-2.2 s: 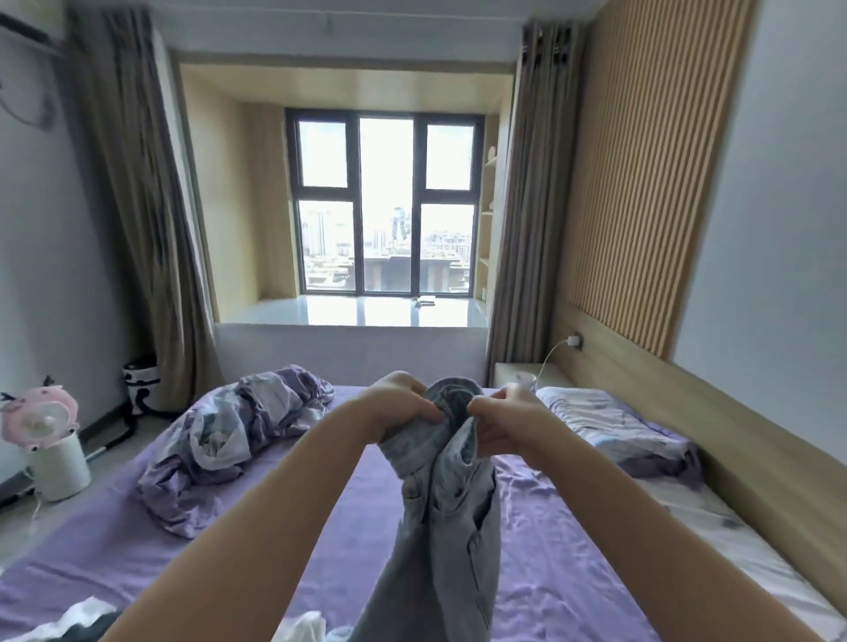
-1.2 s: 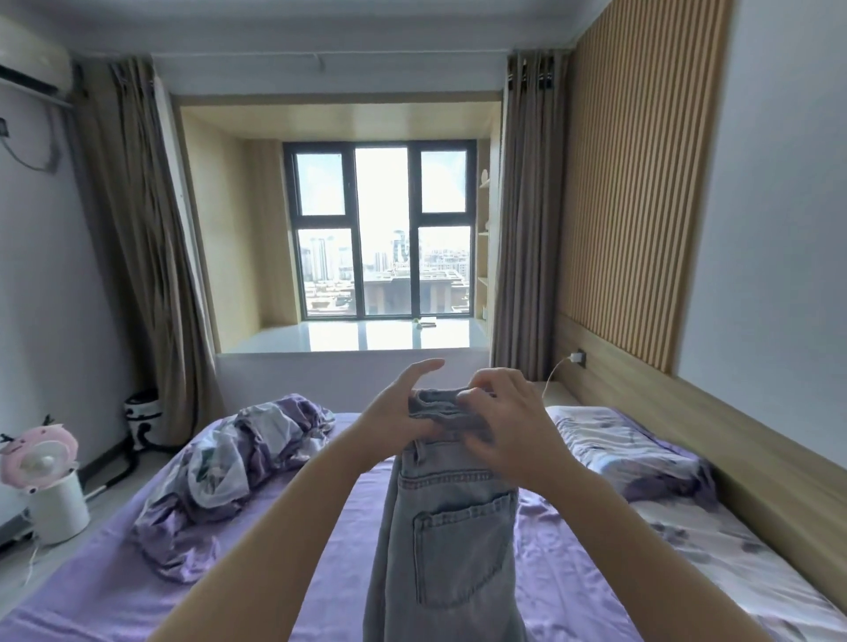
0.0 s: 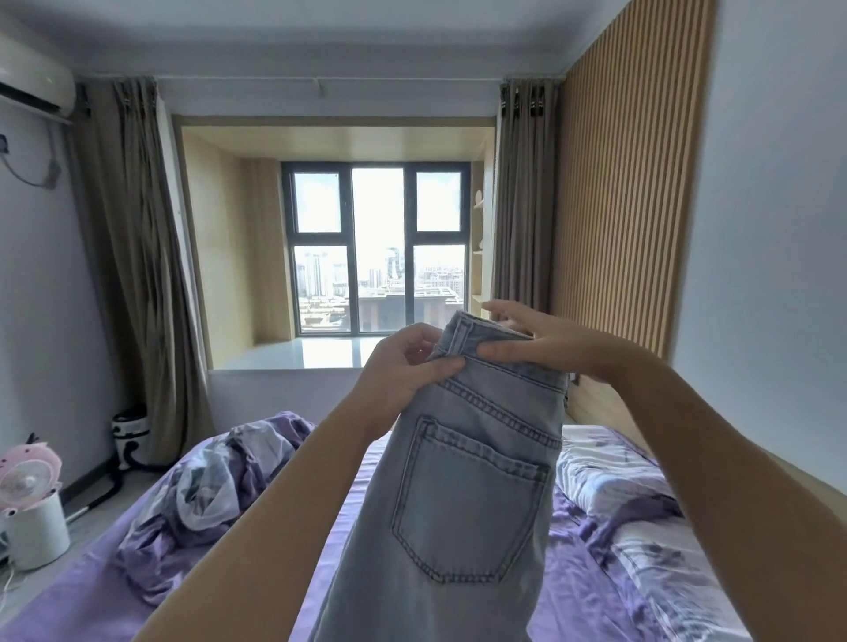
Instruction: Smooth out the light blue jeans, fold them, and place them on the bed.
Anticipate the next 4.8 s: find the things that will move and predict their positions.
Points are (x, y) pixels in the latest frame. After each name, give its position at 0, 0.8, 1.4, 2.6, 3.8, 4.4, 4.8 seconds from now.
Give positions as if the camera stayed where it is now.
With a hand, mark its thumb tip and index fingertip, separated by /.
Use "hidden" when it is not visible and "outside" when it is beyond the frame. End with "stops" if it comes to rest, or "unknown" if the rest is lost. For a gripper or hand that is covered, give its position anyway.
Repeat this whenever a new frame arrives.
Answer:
light blue jeans: (443, 556) (419, 567) (420, 611) outside outside outside outside
left hand: (464, 363)/(457, 350) (428, 407)/(416, 374) (436, 431)/(435, 396) (488, 614)/(462, 578) (399, 624)/(369, 582) outside/(331, 627) outside
right hand: (474, 350)/(469, 320) (461, 438)/(469, 414) (440, 495)/(448, 461) (464, 572)/(478, 568) (453, 600)/(446, 556) (502, 619)/(506, 590) outside

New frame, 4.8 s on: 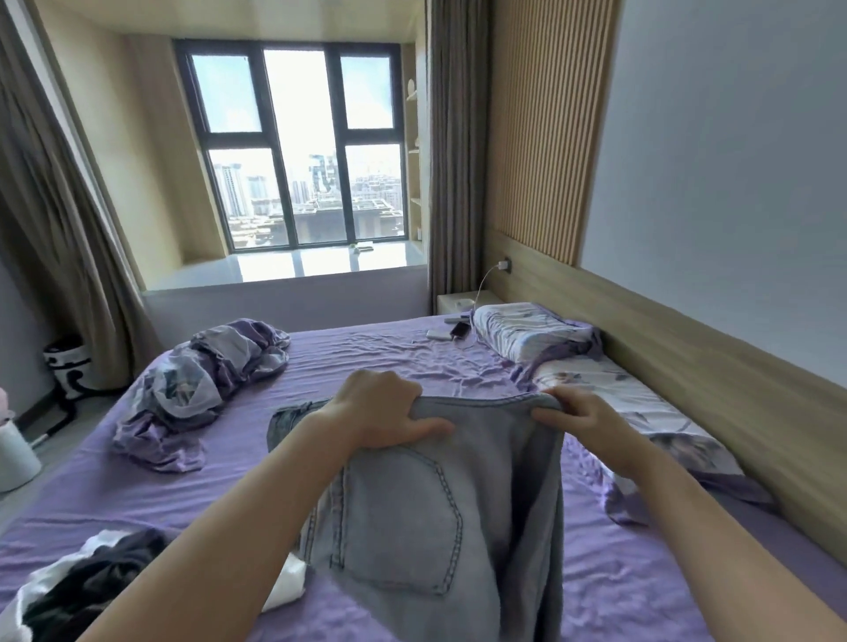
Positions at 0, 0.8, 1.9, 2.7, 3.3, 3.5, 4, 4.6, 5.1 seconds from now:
light blue jeans: (457, 516) (492, 593) (395, 620) (410, 641) (435, 639) (438, 625) (463, 627) (502, 611) (508, 612)
left hand: (454, 424)/(400, 410) (437, 567)/(400, 554) (317, 603)/(308, 608) outside/(342, 617) (422, 553)/(428, 543) (411, 551)/(402, 555) (477, 558)/(470, 550) (547, 545)/(546, 531) (538, 547)/(546, 526)
right hand: (528, 415)/(532, 416) (472, 496)/(471, 505) (352, 581)/(369, 569) (366, 612)/(356, 592) (476, 569)/(480, 565) (469, 537)/(475, 539) (530, 559)/(532, 547) (593, 553)/(587, 544) (583, 549)/(599, 549)

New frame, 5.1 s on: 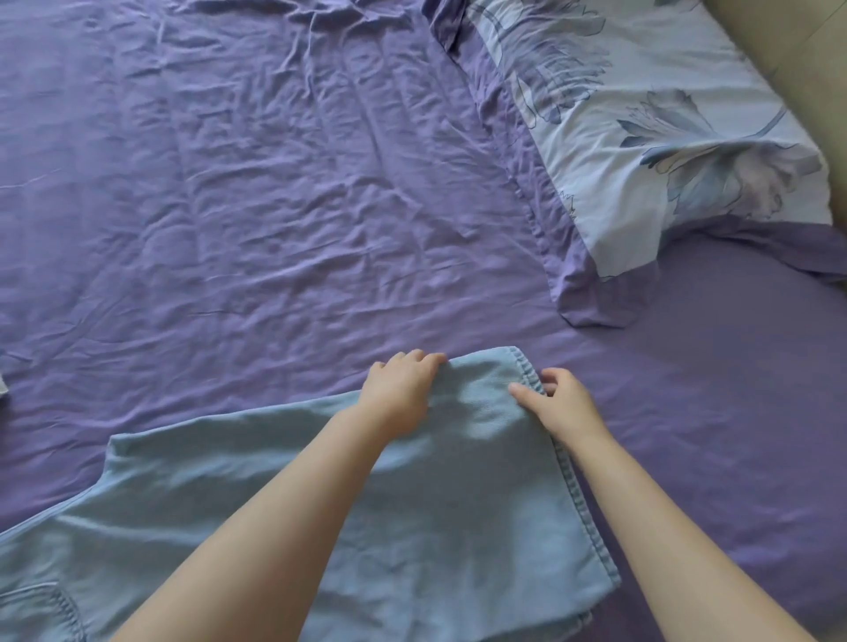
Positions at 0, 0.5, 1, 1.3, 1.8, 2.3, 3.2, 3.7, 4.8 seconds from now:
light blue jeans: (351, 516) (265, 513) (239, 533) (242, 519) (271, 507) (243, 514) (306, 506) (300, 513) (265, 522)
left hand: (424, 393)/(446, 350) (378, 414)/(395, 360) outside/(332, 578) outside outside outside/(332, 620) outside outside outside
right hand: (507, 391)/(535, 375) (509, 401)/(537, 350) (455, 618)/(464, 544) (487, 616)/(465, 580) outside/(448, 617) (508, 620)/(488, 591) outside outside outside

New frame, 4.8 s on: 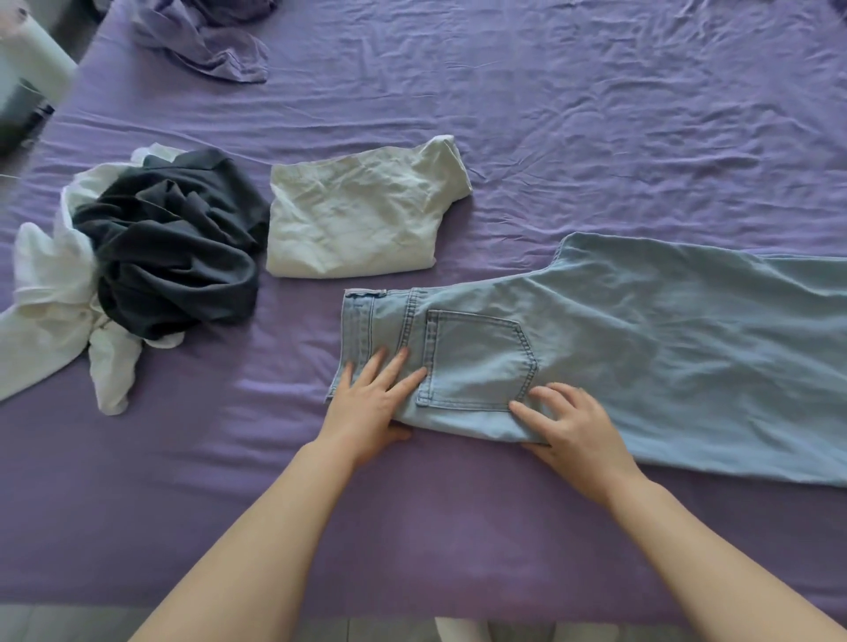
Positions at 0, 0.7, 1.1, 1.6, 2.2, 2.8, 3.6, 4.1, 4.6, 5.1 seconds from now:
light blue jeans: (615, 357) (615, 360) (614, 371) (614, 371) (614, 371) (600, 369) (741, 369) (707, 380) (713, 384) (732, 385)
left hand: (411, 428)/(425, 361) (472, 425)/(462, 367) (477, 390)/(452, 337) (479, 350)/(450, 305) (404, 338)/(349, 305) (380, 344)/(324, 332) (731, 412)/(782, 342) (693, 391)/(665, 357) (655, 364)/(630, 317) (617, 369)/(566, 308)
right hand: (537, 458)/(523, 416) (512, 426)/(514, 378) (499, 382)/(515, 335) (519, 315)/(528, 278) (532, 379)/(539, 344) (471, 402)/(477, 355) (739, 312)/(719, 234) (770, 380)/(772, 326) (746, 368)/(745, 323) (651, 367)/(647, 330)

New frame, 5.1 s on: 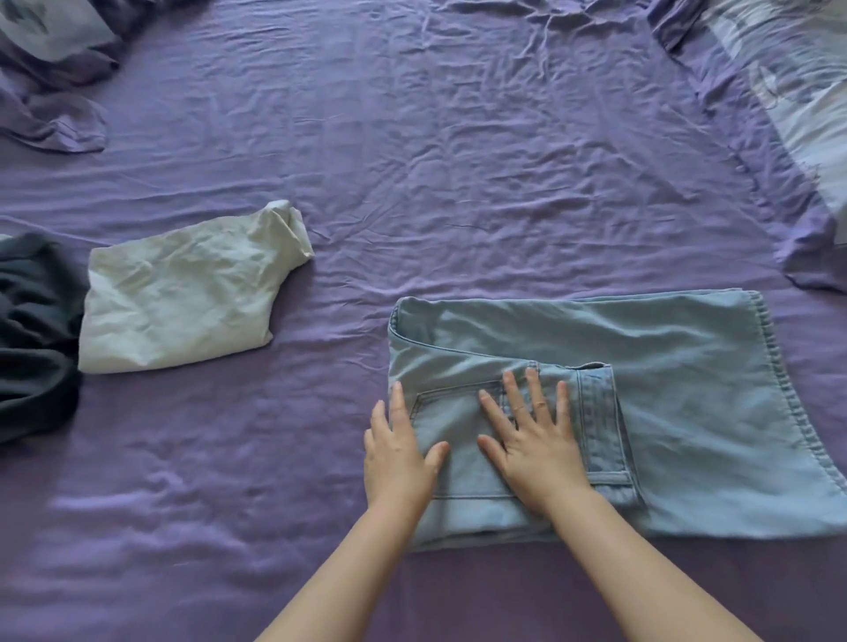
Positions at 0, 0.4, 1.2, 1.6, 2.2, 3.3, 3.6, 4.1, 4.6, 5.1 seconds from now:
light blue jeans: (596, 417) (619, 411) (707, 388) (685, 410) (671, 408) (684, 406) (674, 404) (619, 413) (570, 407) (384, 391)
left hand: (445, 439)/(392, 380) (471, 441)/(447, 366) (756, 424)/(751, 361) (769, 402)/(747, 347) (727, 430)/(706, 387) (687, 393)/(649, 388) (663, 407)/(642, 381) (573, 410)/(564, 387) (518, 413)/(509, 396) (267, 422)/(258, 404)
right hand: (475, 434)/(480, 389) (451, 394)/(467, 345) outside (799, 382)/(830, 328) (730, 406)/(731, 364) (740, 413)/(779, 355) (771, 405)/(827, 365) (715, 414)/(740, 402) (658, 405)/(679, 382) (437, 375)/(452, 343)

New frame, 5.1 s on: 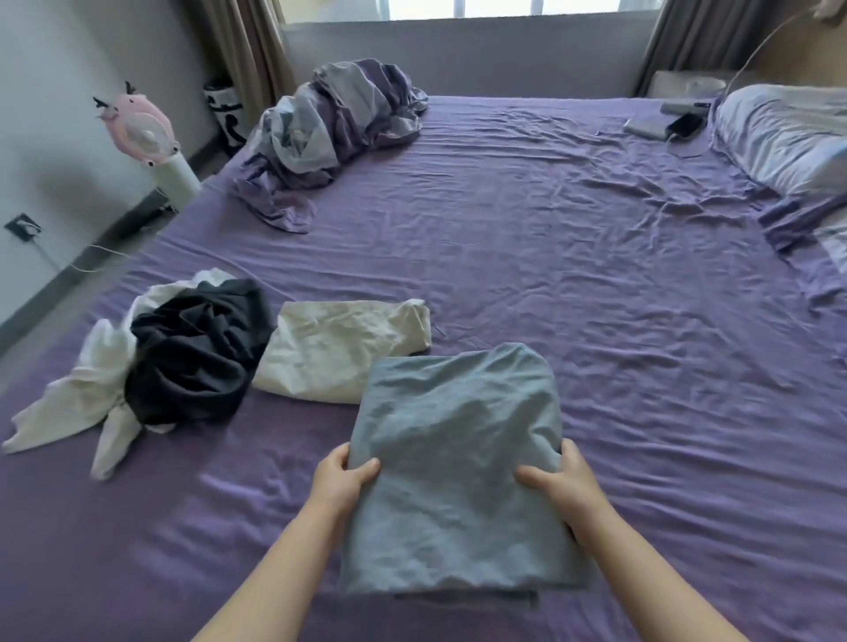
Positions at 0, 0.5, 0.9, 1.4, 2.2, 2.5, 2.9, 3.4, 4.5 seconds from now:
light blue jeans: (461, 474) (341, 486) (332, 501) (341, 465) stops
folded cream shirt: (337, 347) (337, 347) (337, 347) (351, 345) (336, 313) (330, 407) (324, 472) (326, 472) (324, 395)
left hand: (379, 467)/(375, 452) (253, 456)/(254, 444) (241, 462)/(242, 441) (292, 351)/(267, 353) (273, 302)/(267, 306) (257, 389)/(254, 393) (250, 462)/(231, 459) (267, 455)/(260, 456) (244, 390)/(238, 357)
right hand: (515, 475)/(532, 453) (364, 489)/(388, 474) (372, 472)/(400, 455) (381, 348)/(402, 357) (361, 322)/(380, 312) (353, 425)/(379, 412) (354, 497)/(386, 489) (345, 476)/(380, 466) (338, 407)/(388, 364)

